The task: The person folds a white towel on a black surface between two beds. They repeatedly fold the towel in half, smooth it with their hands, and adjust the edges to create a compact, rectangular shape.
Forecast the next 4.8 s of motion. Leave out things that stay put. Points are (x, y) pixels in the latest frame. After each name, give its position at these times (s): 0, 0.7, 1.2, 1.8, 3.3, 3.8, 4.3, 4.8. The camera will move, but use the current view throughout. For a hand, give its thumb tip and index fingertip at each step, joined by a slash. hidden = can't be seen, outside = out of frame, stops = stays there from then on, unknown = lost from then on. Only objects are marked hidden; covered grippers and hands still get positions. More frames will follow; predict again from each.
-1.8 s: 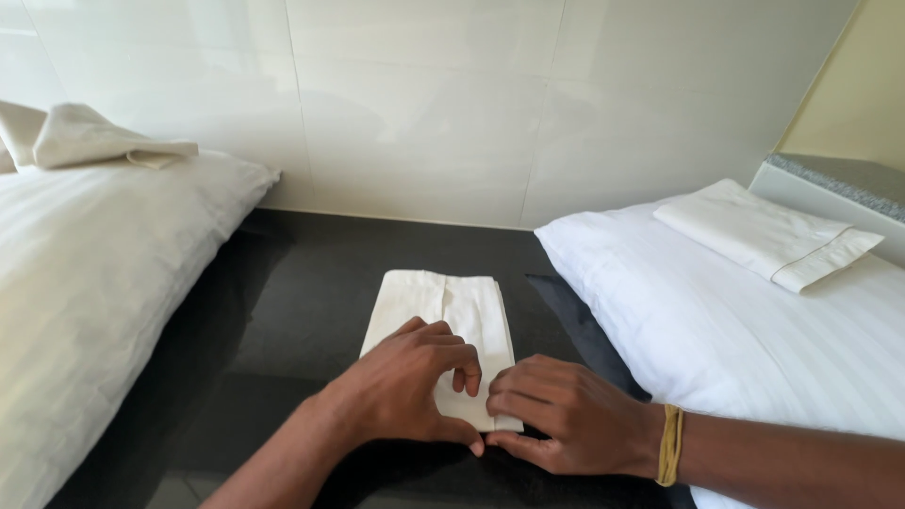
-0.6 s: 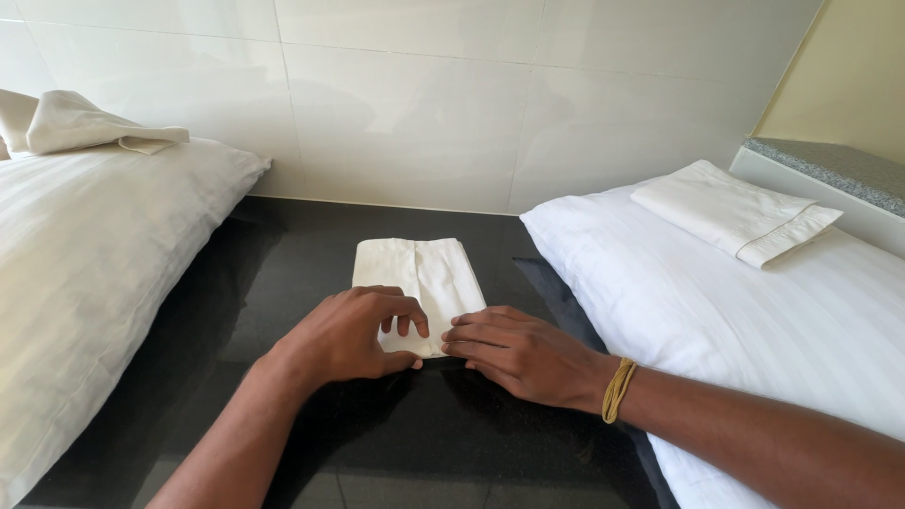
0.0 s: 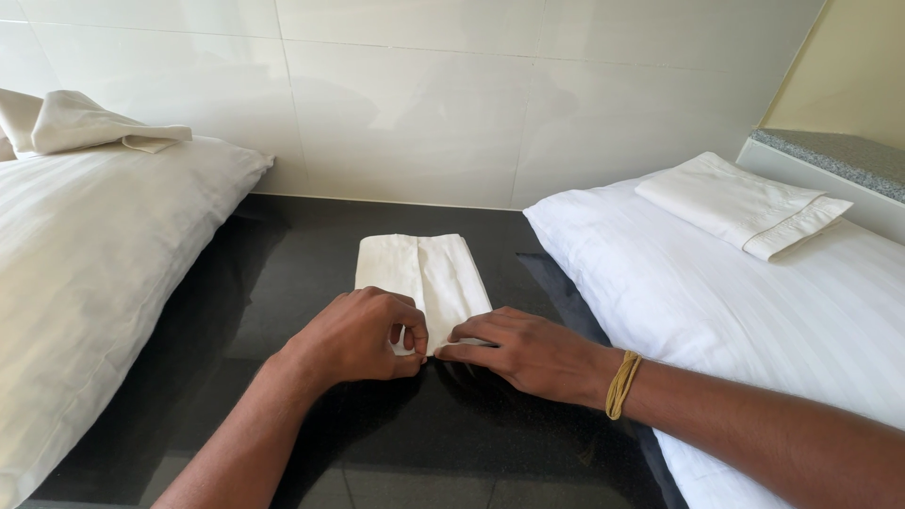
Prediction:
white folded cloth: (424, 293) (426, 293) (427, 292) (424, 293) (430, 311) (434, 304) (437, 321) (443, 335)
left hand: (408, 365)/(410, 357) (410, 366)/(414, 352) (413, 366)/(433, 334) (418, 352)/(428, 337) (430, 333)/(416, 302) (402, 300)/(377, 291) (389, 290)/(366, 298) (412, 311)/(383, 322)
right hand: (476, 366)/(443, 353) (490, 360)/(435, 344) (490, 360)/(439, 345) (474, 366)/(445, 336) (471, 366)/(461, 311) (474, 365)/(446, 329) (497, 324)/(529, 294) (492, 327)/(500, 272)

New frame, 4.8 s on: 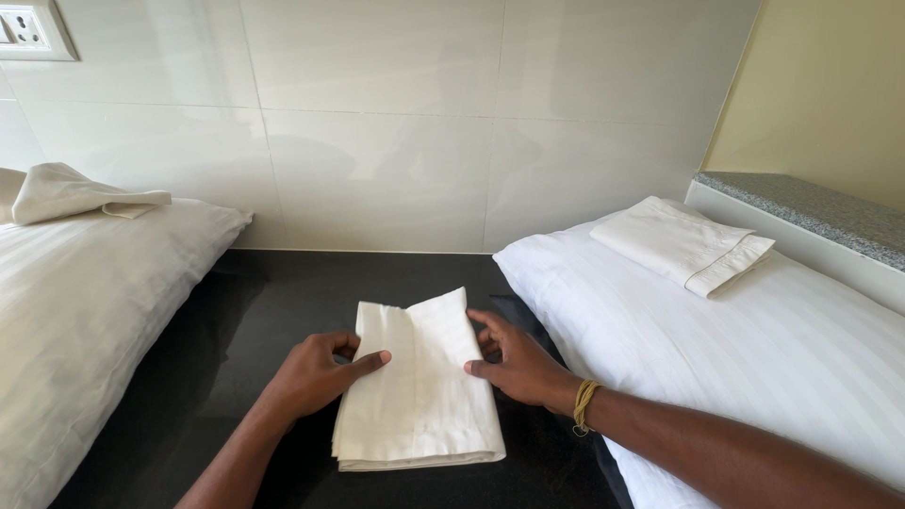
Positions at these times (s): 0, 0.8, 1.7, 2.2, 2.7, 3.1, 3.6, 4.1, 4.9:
white folded cloth: (419, 379) (424, 377) (419, 390) (413, 398) (410, 398) (411, 408) (415, 406) (411, 403) (407, 390)
left hand: (387, 357)/(359, 370) (397, 369)/(381, 345) (377, 358)/(387, 358) (365, 376)/(378, 356) (324, 389)/(375, 373) (396, 368)/(405, 330) (403, 459)/(401, 356) (401, 456)/(399, 356) (398, 363)/(391, 362)
right hand: (465, 369)/(471, 314) (464, 357)/(472, 324) (465, 358)/(451, 346) (469, 362)/(455, 349) (479, 363)/(453, 373) (430, 409)/(426, 343) (437, 426)/(436, 353) (436, 432)/(429, 359) (449, 414)/(416, 387)

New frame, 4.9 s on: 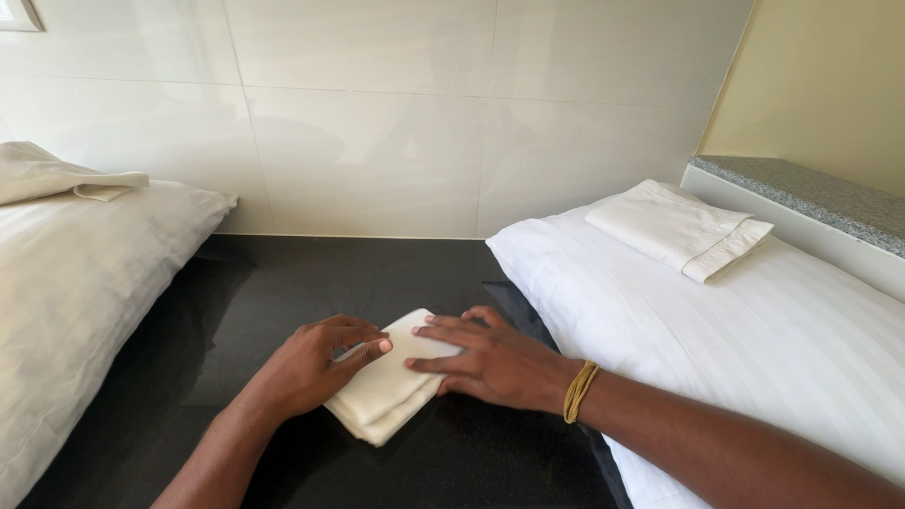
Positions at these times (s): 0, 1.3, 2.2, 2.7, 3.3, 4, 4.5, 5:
white folded cloth: (397, 373) (421, 348) (406, 338) (411, 346) (415, 347) (425, 339) (430, 327) (422, 316)
left hand: (388, 346)/(381, 346) (402, 360)/(377, 357) (416, 397)/(394, 319) (402, 349)/(376, 320) (430, 397)/(413, 317) (434, 400)/(418, 333) (409, 374)/(402, 329) (396, 321)/(381, 286)
right hand: (440, 397)/(406, 371) (478, 319)/(459, 259) (441, 392)/(406, 338) (434, 385)/(442, 315) (431, 391)/(416, 322) (431, 390)/(414, 324) (437, 375)/(496, 334) (452, 328)/(457, 313)

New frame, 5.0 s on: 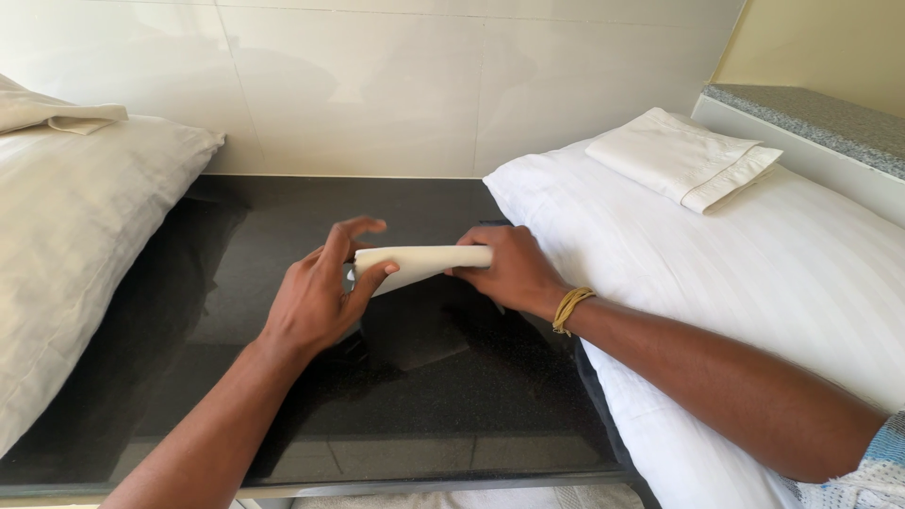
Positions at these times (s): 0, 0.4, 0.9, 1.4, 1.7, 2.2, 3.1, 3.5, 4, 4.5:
white folded cloth: (420, 263) (421, 232) (432, 273) (419, 281) (413, 292) (416, 292) (423, 290) (416, 294) (416, 294) (410, 285)
left hand: (393, 266)/(376, 231) (383, 263)/(332, 188) (385, 280)/(372, 236) (364, 276)/(366, 258) (376, 280)/(367, 272) (424, 325)/(406, 262) (410, 338)/(379, 265) (408, 316)/(385, 271) (386, 291)/(369, 287) (377, 284)/(354, 290)
right hand: (452, 276)/(457, 260) (449, 246)/(471, 211) (452, 252)/(479, 211) (435, 296)/(447, 246) (432, 326)/(444, 257) (429, 334)/(425, 265) (438, 329)/(471, 239) (433, 335)/(412, 283) (434, 324)/(472, 244) (460, 275)/(462, 256)

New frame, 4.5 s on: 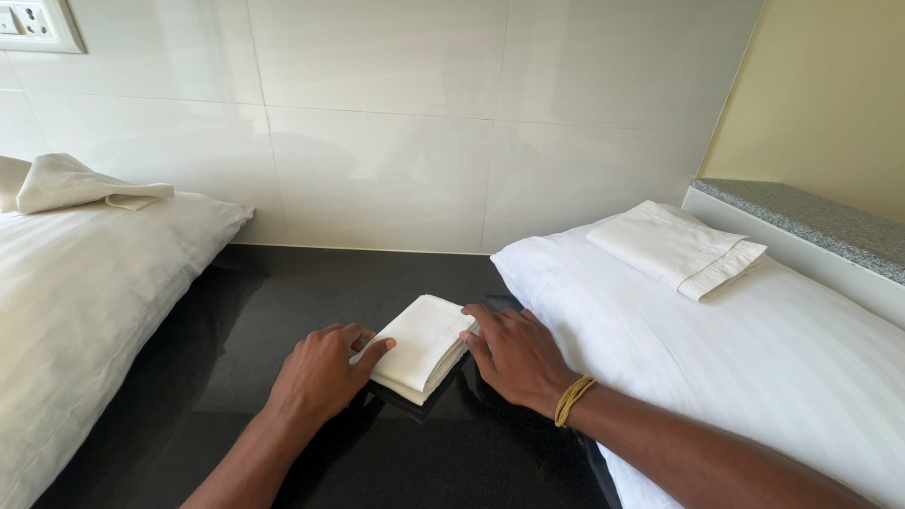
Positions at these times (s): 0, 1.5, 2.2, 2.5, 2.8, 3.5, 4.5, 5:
white folded cloth: (420, 346) (422, 347) (432, 357) (426, 371) (418, 371) (415, 362) (411, 374) (397, 369)
left hand: (389, 344)/(366, 348) (451, 385)/(452, 328) (409, 350)/(386, 352) (368, 379)/(328, 348) (395, 389)/(365, 349) (375, 360)/(339, 330) (365, 344)/(342, 369) (376, 361)/(369, 333)
right hand: (468, 339)/(470, 320) (479, 344)/(474, 333) (457, 381)/(449, 334) (470, 385)/(464, 351) (436, 398)/(431, 351) (462, 360)/(474, 317) (432, 388)/(438, 351) (423, 389)/(419, 353)

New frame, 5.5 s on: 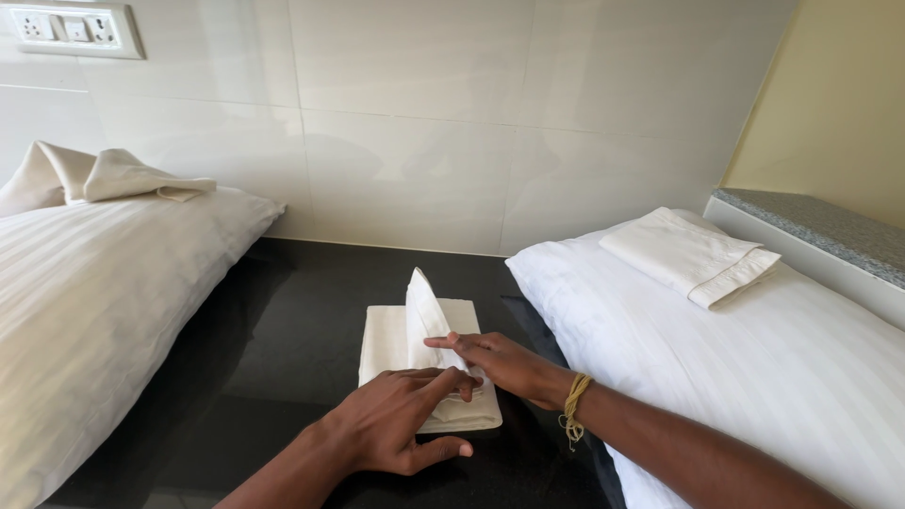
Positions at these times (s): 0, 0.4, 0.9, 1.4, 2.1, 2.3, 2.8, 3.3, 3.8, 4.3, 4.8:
left hand: (466, 444)/(465, 389) (420, 352)/(400, 331) (393, 374)/(368, 326) (364, 383)/(346, 336) (438, 390)/(409, 332) (399, 379)/(369, 324) (388, 377)/(347, 324) (371, 361)/(342, 330) (361, 360)/(337, 334) (374, 380)/(350, 335) (349, 351)/(329, 334)
right hand: (449, 336)/(425, 347) (461, 353)/(450, 328) (517, 369)/(495, 314) (543, 382)/(523, 324) (460, 374)/(470, 327) (478, 354)/(497, 318) (422, 334)/(461, 302) (483, 312)/(502, 317) (485, 323)/(492, 328) (403, 350)/(415, 318) (411, 347)/(429, 304)

